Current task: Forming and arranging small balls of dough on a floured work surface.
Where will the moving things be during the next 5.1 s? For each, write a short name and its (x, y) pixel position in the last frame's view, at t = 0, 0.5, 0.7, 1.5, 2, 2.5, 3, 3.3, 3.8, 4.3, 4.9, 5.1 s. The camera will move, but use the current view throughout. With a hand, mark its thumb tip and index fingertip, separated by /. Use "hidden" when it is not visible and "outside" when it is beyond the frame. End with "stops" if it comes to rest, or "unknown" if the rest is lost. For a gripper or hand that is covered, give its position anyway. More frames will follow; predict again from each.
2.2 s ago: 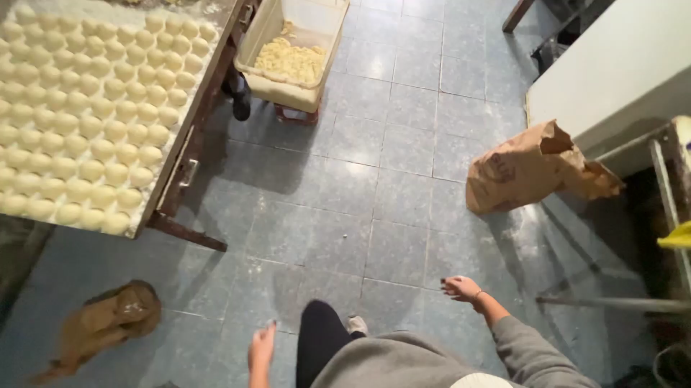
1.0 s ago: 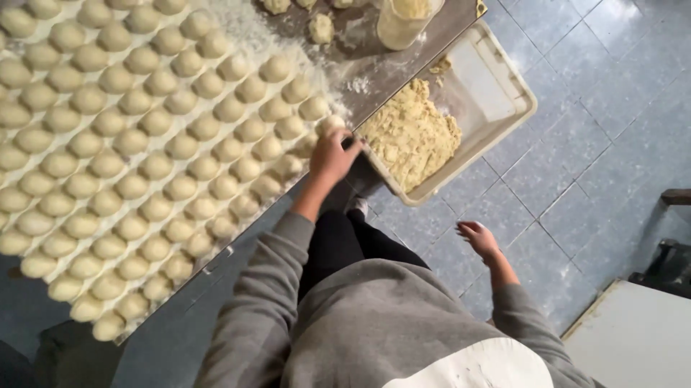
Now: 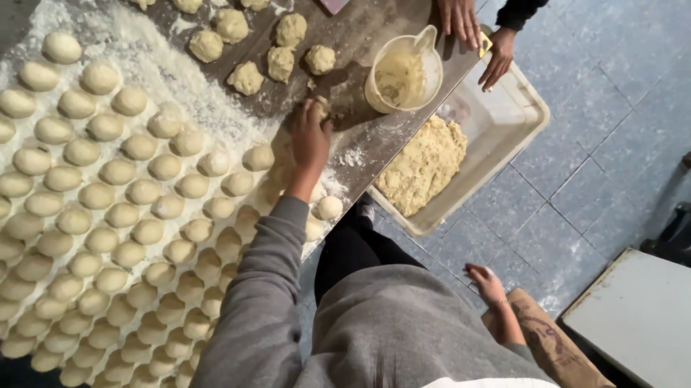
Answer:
dough ball: (320, 108) (341, 103) (353, 88) (372, 170) (485, 218) (561, 245) (570, 251) (588, 261) (578, 262) (578, 268) (659, 304) (690, 350)
left hand: (330, 122)/(315, 100) (342, 110)/(340, 95) (357, 105)/(355, 94) (350, 159)/(360, 156) (441, 182)/(445, 185) (506, 207)/(507, 204) (516, 212)/(511, 206) (534, 219)/(538, 217) (521, 217)/(523, 216) (507, 218)/(508, 222) (523, 184)/(548, 162) (550, 263)/(604, 190)
right hand: (470, 268)/(465, 263) (471, 267)/(466, 263) (474, 269)/(468, 265) (435, 217)/(433, 195) (472, 218)/(482, 190) (528, 238)/(540, 203) (534, 242)/(547, 210) (536, 248)/(538, 213) (540, 258)/(537, 215) (544, 266)/(541, 230) (558, 269)/(596, 242) (600, 282)/(643, 260)

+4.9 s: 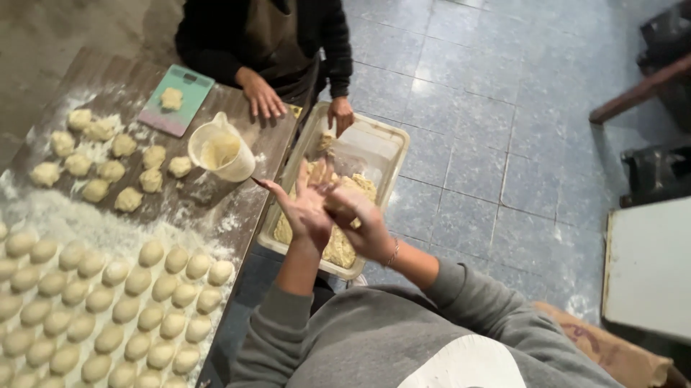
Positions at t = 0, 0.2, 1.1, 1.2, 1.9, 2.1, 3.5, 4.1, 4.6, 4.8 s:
dough ball: (341, 205) (337, 218) (221, 297) (196, 296) (174, 253) (161, 258) stops
dough ball: (151, 180) (151, 180) (151, 180) (151, 180) (151, 180) (151, 180) (227, 238) (252, 230) (263, 227) (259, 233)
left hand: (290, 176)/(321, 156) (275, 212)/(309, 153) (198, 312)/(195, 276) (183, 316)/(196, 273) (136, 352)/(151, 316) (139, 356)/(148, 327) (226, 239)/(248, 230) (254, 229)/(263, 219) (265, 232)/(271, 223) (265, 228)/(275, 225)
right hand: (330, 222)/(329, 189) (322, 211)/(313, 181) (205, 323)/(199, 313) (182, 293)/(167, 288) (194, 255)/(177, 244) (190, 252)/(182, 240) (247, 246)/(229, 234) (261, 235)/(242, 218) (272, 238)/(248, 216) (261, 242)/(241, 226)

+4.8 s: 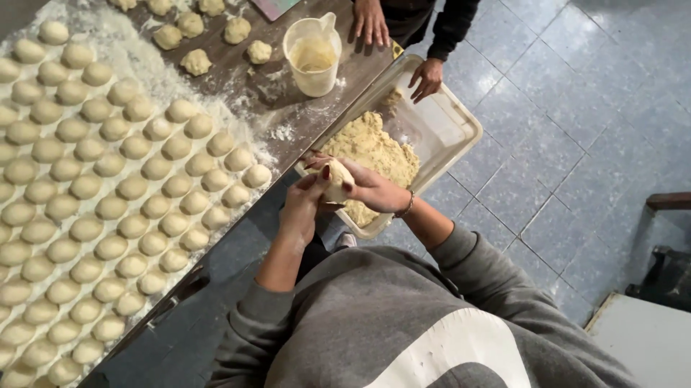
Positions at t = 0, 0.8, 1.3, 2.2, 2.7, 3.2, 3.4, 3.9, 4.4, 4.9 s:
dough ball: (337, 181) (297, 223) (281, 237) (171, 218) (165, 143) (168, 133) stops
dough ball: (195, 63) (195, 63) (195, 63) (195, 63) (195, 63) (174, 183) (226, 185) (295, 218) (297, 227) (315, 219)
left hand: (325, 174)/(332, 174) (228, 221)/(272, 155) (205, 214)/(232, 147) (115, 249)/(149, 202) (121, 264)/(138, 240) (171, 195)/(182, 176) (226, 189)/(244, 188) (281, 203)/(295, 196) (279, 222)/(294, 209) (297, 210)/(307, 206)
right hand: (342, 192)/(318, 165) (277, 238)/(274, 193) (276, 237)/(270, 216) (208, 225)/(188, 199) (193, 149)/(184, 128) (193, 187)/(181, 165) (215, 197)/(196, 162) (300, 221)/(270, 211) (308, 244)/(286, 201) (324, 230)/(300, 196)

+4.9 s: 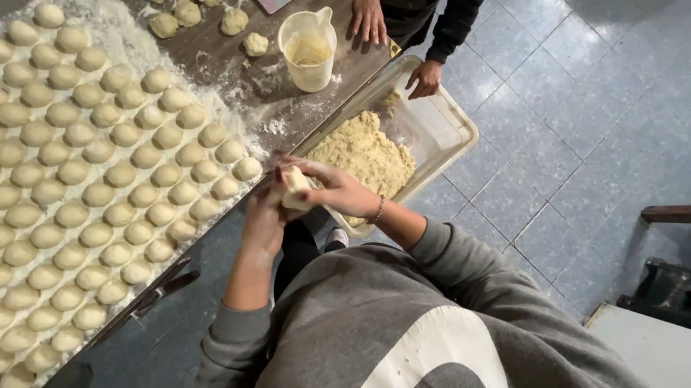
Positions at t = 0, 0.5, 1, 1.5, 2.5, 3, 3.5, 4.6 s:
dough ball: (296, 188) (266, 199) (260, 184) (253, 230) (189, 213) (144, 103) hidden (134, 103)
dough ball: (163, 25) (163, 25) (163, 25) (163, 25) (163, 25) (163, 25) (163, 25) (226, 191)
left hand: (279, 181)/(291, 179) (251, 193)/(258, 185) (247, 182)/(244, 163) (146, 241)/(169, 152) (112, 230)/(145, 170) (75, 251)/(85, 220) (111, 255)/(121, 238) (189, 186)/(209, 176)
right hand: (304, 197)/(281, 164) (273, 218)/(249, 185) (265, 201)/(256, 155) (244, 259)/(223, 239) (164, 216)/(144, 206) (150, 113)/(137, 85) (137, 128)/(116, 108) (195, 211)/(152, 179)

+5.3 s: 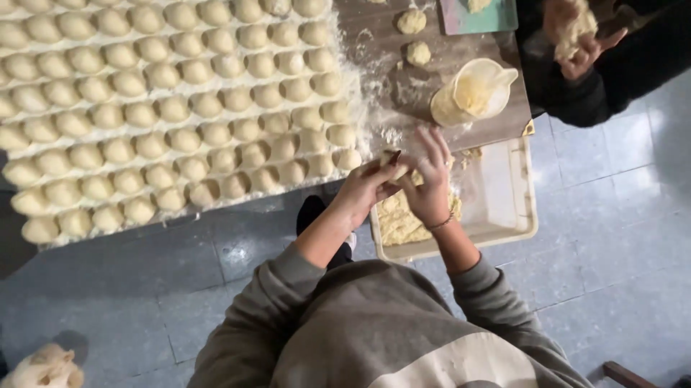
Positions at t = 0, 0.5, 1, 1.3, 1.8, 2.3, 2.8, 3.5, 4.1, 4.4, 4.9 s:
dough ball: (397, 165) (420, 187) (430, 202) (436, 196) (429, 238) (398, 209) (338, 144) (331, 8) outside stops
dough ball: outside outside outside outside outside outside outside outside outside (297, 56) (368, 145)
left hand: (388, 163)/(398, 160) (425, 193)/(428, 195) (423, 198)/(426, 190) (420, 194)/(425, 190) (380, 226)/(406, 158) (303, 171)/(368, 126) (285, 125)/(334, 97) (215, 71)/(249, 52) (235, 90)/(258, 80) (291, 88)/(302, 82) (361, 138)/(372, 142)
right hand: (404, 171)/(401, 157) (420, 212)/(426, 185) (425, 250)/(440, 185) (425, 220)/(477, 183) (424, 241)/(445, 212) (388, 216)/(393, 197) (325, 130)/(316, 97) (314, 13)/outside outside (302, 83)/(305, 40) (389, 160)/(366, 132)

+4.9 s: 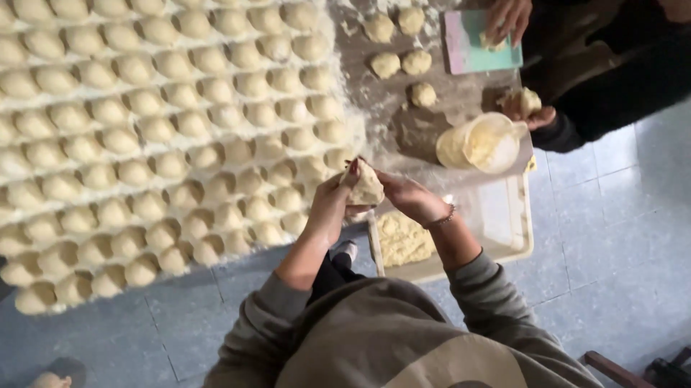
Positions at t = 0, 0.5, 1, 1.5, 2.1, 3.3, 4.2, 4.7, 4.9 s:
dough ball: (363, 185) (417, 233) (446, 258) (446, 265) (426, 280) (264, 107) outside stops
dough ball: outside outside outside outside outside outside outside (284, 127) (326, 146)
left hand: (353, 173)/(365, 173) (415, 217)/(416, 215) (436, 240)/(440, 236) (439, 261)/(437, 249) (380, 222)/(408, 175) (170, 100)/(217, 50) (214, 135)/(233, 128) (294, 135)/(310, 138) (329, 158)/(339, 155)
right hand: (385, 197)/(359, 168) (427, 232)/(414, 210) (451, 267)/(435, 228) (441, 281)/(438, 236) (428, 277)/(427, 273) (264, 110)/(253, 79) outside (311, 157)/(289, 120) (337, 157)/(327, 134)

